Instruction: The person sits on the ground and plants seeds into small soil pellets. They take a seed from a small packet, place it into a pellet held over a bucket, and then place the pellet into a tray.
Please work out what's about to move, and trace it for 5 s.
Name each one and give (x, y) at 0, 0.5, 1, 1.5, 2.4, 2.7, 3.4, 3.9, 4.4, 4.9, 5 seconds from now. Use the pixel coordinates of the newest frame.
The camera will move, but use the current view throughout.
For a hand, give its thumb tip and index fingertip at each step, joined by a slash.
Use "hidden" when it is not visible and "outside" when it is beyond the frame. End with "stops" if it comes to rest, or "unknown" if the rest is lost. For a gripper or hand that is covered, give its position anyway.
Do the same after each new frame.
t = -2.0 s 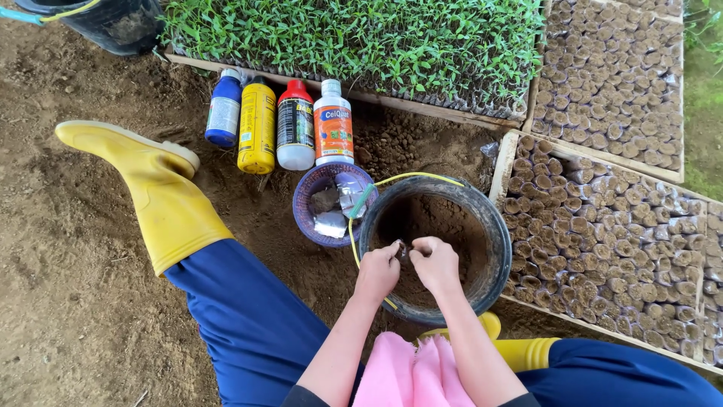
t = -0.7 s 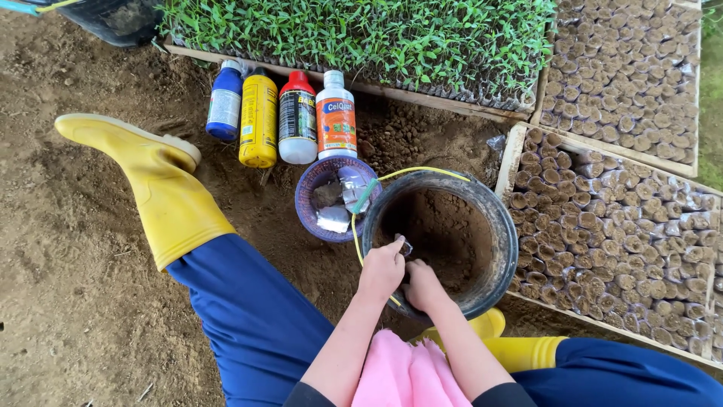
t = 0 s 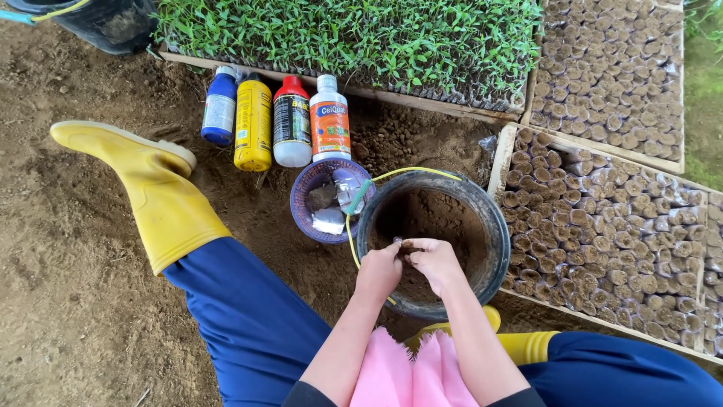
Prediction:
left hand: (393, 257)/(400, 245) (395, 258)/(402, 243) (393, 259)/(402, 244) (397, 263)/(405, 251) (399, 251)/(396, 258) (400, 252)/(395, 263) (400, 252)/(397, 264) (405, 257)/(397, 262) (413, 258)/(412, 246) (413, 258)/(405, 244) (414, 259)/(406, 247)
right hand: (410, 259)/(405, 243) (421, 273)/(428, 259) (400, 275)/(402, 268) (406, 255)/(409, 256) (409, 254)/(411, 256) (413, 256)/(414, 253) (420, 251)/(409, 242) (427, 251)/(421, 245) (424, 234)/(419, 231) (401, 287)/(401, 274) (409, 289)/(407, 279)

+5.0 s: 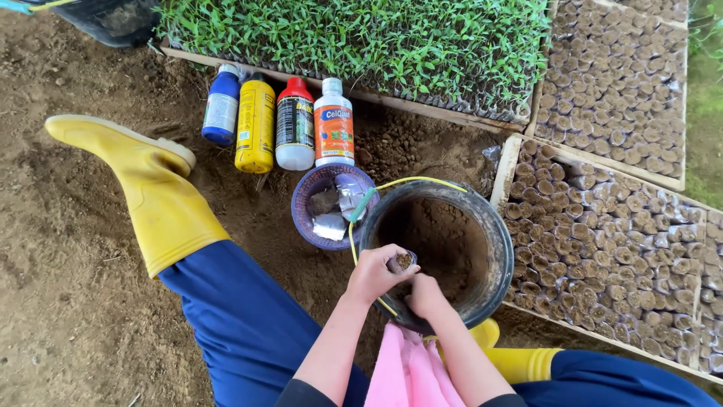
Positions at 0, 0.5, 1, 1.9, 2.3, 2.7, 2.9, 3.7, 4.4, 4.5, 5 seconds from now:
right hand: (408, 300)/(406, 288) (428, 251)/(425, 243) (422, 257)/(424, 242) (399, 297)/(400, 289) (420, 265)/(421, 251) (412, 267)/(413, 249) (408, 267)/(406, 252) (424, 261)/(425, 252) (436, 284)/(441, 272) (430, 289)/(435, 275) (413, 282)/(417, 272)

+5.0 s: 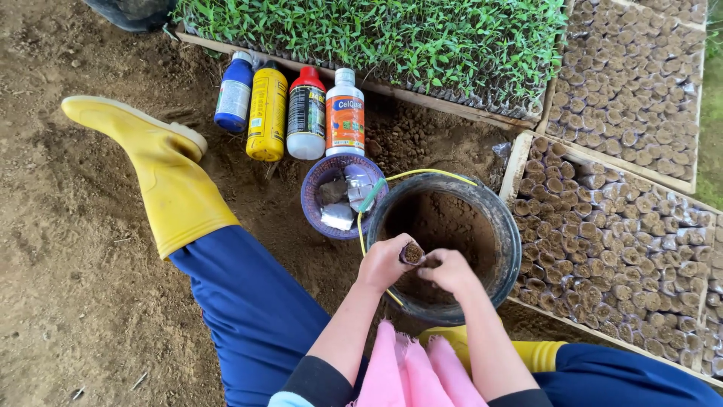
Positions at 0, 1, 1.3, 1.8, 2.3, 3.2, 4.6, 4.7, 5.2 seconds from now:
right hand: (420, 274)/(424, 265) (424, 249)/(426, 238) (417, 249)/(429, 236) (411, 257)/(424, 237) (414, 250)/(421, 238) (406, 246)/(413, 243) (409, 244)/(409, 243) (408, 248)/(409, 243) (404, 258)/(410, 243)

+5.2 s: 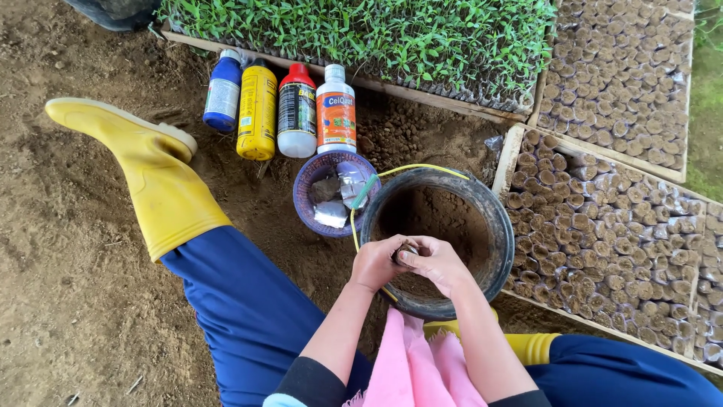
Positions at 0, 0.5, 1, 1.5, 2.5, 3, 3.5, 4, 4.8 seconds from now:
right hand: (400, 256)/(405, 240) (403, 250)/(405, 241) (402, 254)/(406, 238) (416, 234)/(420, 229) (432, 249)/(428, 240) (419, 247)/(435, 224) (402, 247)/(421, 236) (398, 245)/(407, 238) (402, 248)/(413, 238)

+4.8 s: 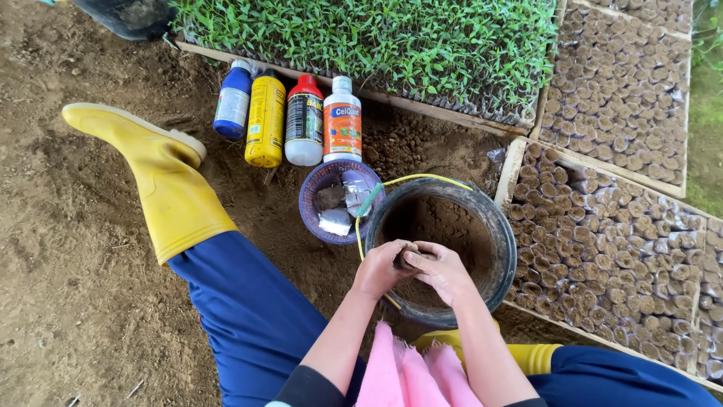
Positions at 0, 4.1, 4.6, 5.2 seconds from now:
small plastic seedling bag with soil: (407, 259) (575, 199) (573, 194) hidden
right hand: (405, 253)/(415, 243) (595, 206)/(583, 194) (592, 214)/(583, 200) (466, 248)/(473, 255)

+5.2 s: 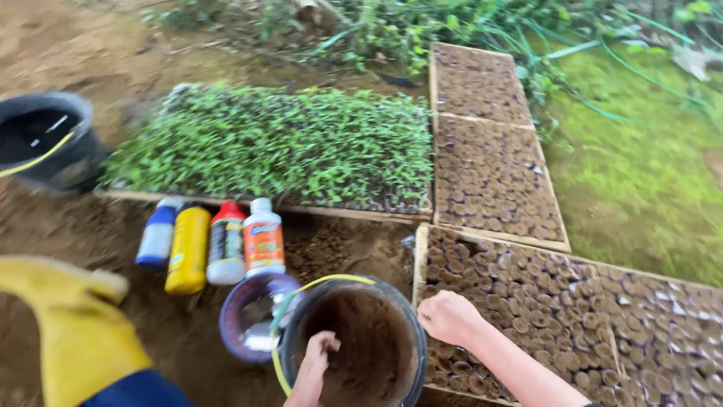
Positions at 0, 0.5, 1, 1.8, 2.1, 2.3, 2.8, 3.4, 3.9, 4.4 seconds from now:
small empty clear plastic bag: hidden (357, 332) (359, 335) (360, 329) (368, 326) (365, 318) (363, 325) (370, 320) (355, 314) (338, 311)
left hand: (326, 357)/(332, 339) (357, 342)/(325, 298) (371, 342)/(334, 297) (371, 338)/(354, 308) (358, 336)/(354, 312) (364, 339)/(355, 313) (355, 328)/(344, 318) (362, 334)/(351, 325) (346, 326)/(357, 324) (338, 323)/(334, 306)
right hand: (423, 315)/(432, 320) (366, 349)/(362, 336) (365, 335)/(368, 335) (378, 328)/(374, 327) (388, 321)/(383, 322) (388, 317)/(384, 320) (378, 315)/(382, 326) (369, 338)/(377, 331) (382, 314)/(381, 315) (362, 308)/(362, 286)

